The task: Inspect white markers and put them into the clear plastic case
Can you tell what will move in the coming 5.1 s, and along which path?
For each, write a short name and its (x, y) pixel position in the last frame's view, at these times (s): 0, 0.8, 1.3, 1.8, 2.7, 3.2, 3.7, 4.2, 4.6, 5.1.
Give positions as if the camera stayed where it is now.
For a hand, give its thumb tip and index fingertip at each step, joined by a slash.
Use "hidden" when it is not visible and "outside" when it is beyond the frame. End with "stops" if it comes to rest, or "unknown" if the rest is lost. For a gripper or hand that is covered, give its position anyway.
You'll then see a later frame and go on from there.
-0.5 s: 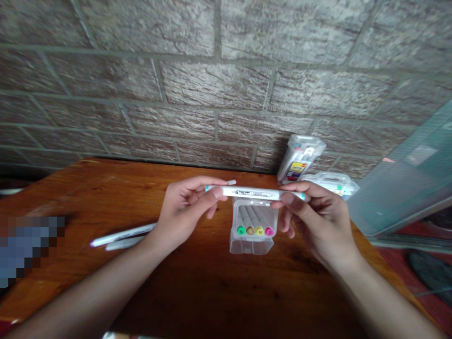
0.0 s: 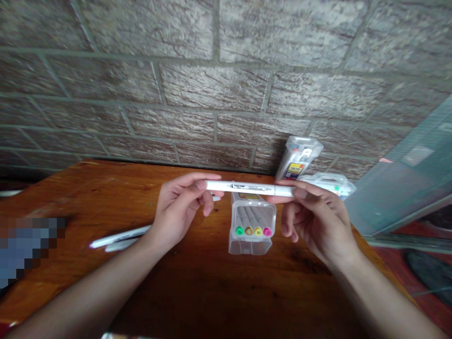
white marker with turquoise ends: (249, 188) (249, 188) (249, 187) (250, 186) (250, 185) (251, 186) (252, 193) (251, 196) stops
left hand: (210, 182)/(221, 176) (211, 181)/(220, 175) (207, 179)/(219, 175) (205, 177)/(219, 172) (207, 179)/(221, 172) (209, 181)/(220, 176) (228, 194)/(228, 182) (231, 199)/(229, 192) stops
right hand: (293, 188)/(280, 181) (291, 188)/(279, 183) (293, 189)/(276, 181) (295, 187)/(277, 181) (298, 183)/(282, 186) (297, 184)/(279, 178) (277, 197)/(277, 189) (272, 203)/(274, 193) (270, 202)/(274, 193) (275, 200)/(276, 195)

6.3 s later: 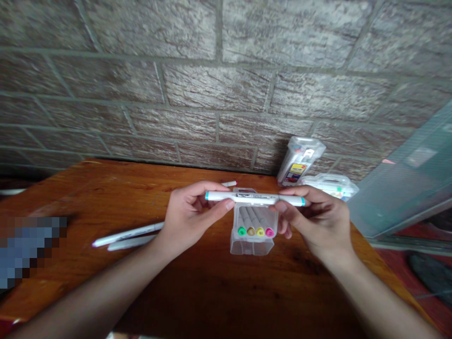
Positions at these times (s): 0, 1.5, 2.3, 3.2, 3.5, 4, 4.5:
white marker with turquoise ends: (255, 199) (254, 190) (253, 184) (255, 181) (255, 181) (258, 183) (254, 184)
left hand: (235, 200)/(233, 195) (227, 189)/(229, 184) (215, 182)/(223, 170) (215, 179)/(220, 171) (214, 178)/(219, 172) (223, 189)/(223, 175) (226, 191)/(226, 181)
right hand: (274, 203)/(276, 196) (287, 192)/(281, 186) (296, 187)/(283, 174) (297, 182)/(289, 173) (297, 184)/(289, 175) (295, 183)/(289, 174) (290, 182)/(285, 176)

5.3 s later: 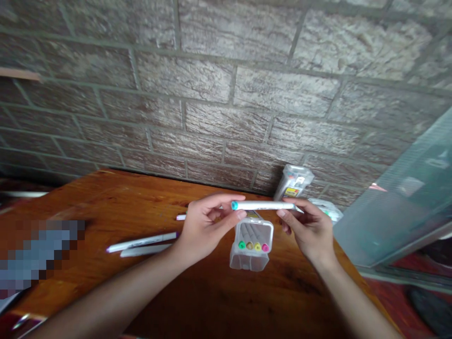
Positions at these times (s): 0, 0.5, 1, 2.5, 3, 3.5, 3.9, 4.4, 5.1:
white marker with turquoise ends: (266, 205) (273, 173) (256, 168) (269, 182) (266, 171) (276, 186) (270, 195) (267, 192) (264, 199)
left hand: (246, 214)/(247, 200) (280, 169)/(280, 156) (257, 168)/(255, 153) (274, 184)/(282, 176) (259, 170)/(264, 159) (261, 191)/(259, 189) (271, 196)/(263, 193) (269, 197)/(260, 194) (267, 193)/(254, 194)
right hand: (277, 211)/(281, 201) (269, 187)/(268, 179) (258, 180)/(254, 176) (265, 179)/(262, 172) (267, 179)/(264, 175) (274, 190)/(273, 183) (270, 198)/(269, 195) (269, 199)/(264, 188) (271, 203)/(258, 189)

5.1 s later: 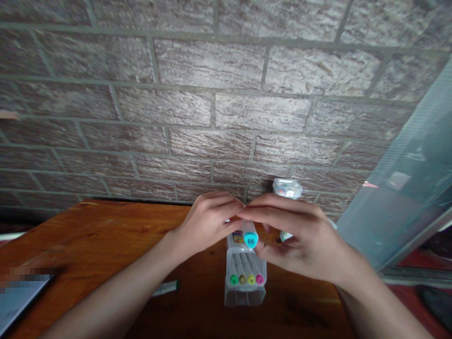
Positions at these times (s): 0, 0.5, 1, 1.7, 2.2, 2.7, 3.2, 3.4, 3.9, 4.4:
right hand: (254, 235)/(236, 224) (252, 233)/(243, 229) stops

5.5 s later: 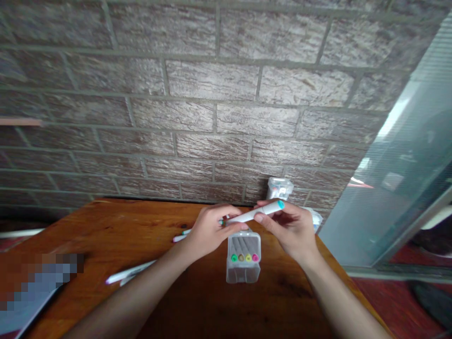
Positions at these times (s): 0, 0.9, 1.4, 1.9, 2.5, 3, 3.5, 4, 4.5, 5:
white marker with turquoise ends: (252, 215) (244, 231) (244, 223) (245, 224) (245, 221) (245, 220) (246, 222) (248, 226) (241, 242) (241, 245)
left hand: (247, 226)/(244, 223) (234, 250)/(237, 230) (225, 227)/(224, 233) (224, 227)/(223, 239) (226, 232)/(228, 222) stops
right hand: (254, 216)/(256, 210) (253, 229)/(253, 219) (262, 218)/(264, 224) (263, 216)/(265, 228) (262, 216)/(260, 212) (261, 218)/(261, 211) (260, 219)/(259, 211) (260, 232)/(262, 223) (248, 259)/(244, 251) (255, 267)/(246, 259)

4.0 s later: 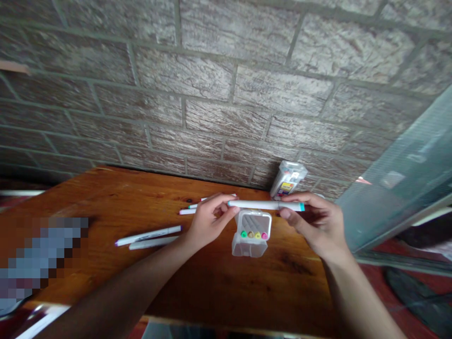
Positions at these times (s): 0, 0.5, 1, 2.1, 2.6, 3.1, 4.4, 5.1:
white marker with turquoise ends: (263, 204) (256, 218) (256, 221) (287, 253) (250, 235) (248, 230) (246, 223) (246, 224)
right hand: (279, 211)/(281, 202) (270, 235)/(267, 227) (277, 244)/(270, 236) (314, 284)/(314, 278) (257, 246)/(250, 239) (248, 234)/(244, 230) (254, 231)/(253, 223) (269, 200)/(267, 212)

